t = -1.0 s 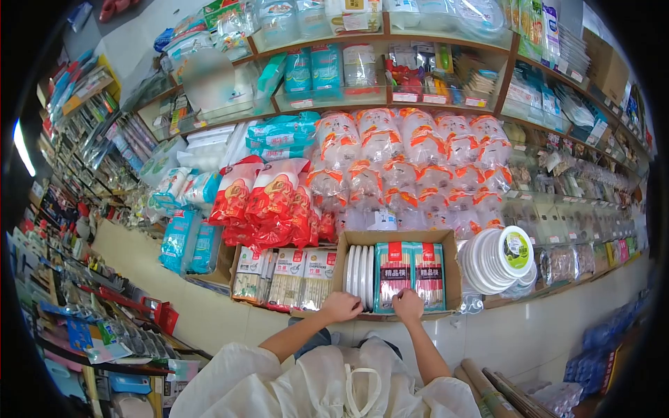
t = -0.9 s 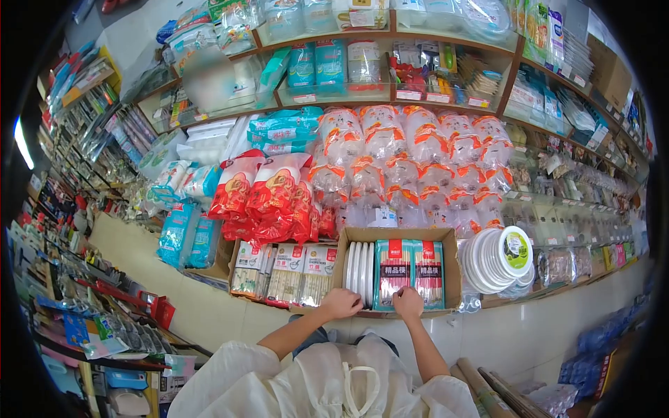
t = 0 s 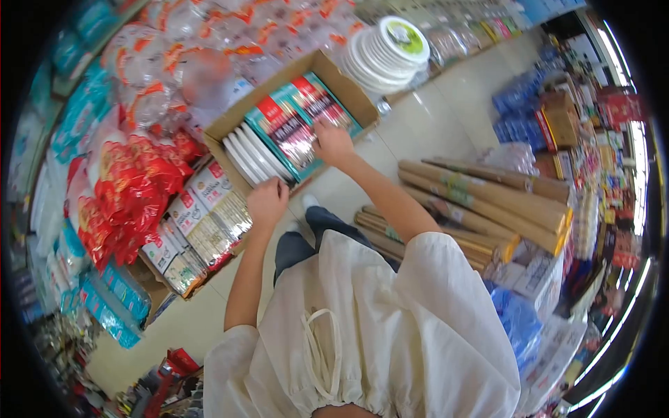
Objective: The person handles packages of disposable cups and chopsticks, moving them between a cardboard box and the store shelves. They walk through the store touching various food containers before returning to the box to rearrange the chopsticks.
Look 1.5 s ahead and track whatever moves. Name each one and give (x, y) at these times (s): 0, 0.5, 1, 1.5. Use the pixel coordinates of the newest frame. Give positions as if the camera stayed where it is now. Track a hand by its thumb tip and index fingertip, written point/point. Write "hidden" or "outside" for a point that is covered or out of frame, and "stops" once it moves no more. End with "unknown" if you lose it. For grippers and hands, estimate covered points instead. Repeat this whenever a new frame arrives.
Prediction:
right hand: (319, 141)/(319, 133) (408, 192)/(407, 183) (371, 220)/(369, 212) (343, 253)/(342, 243)

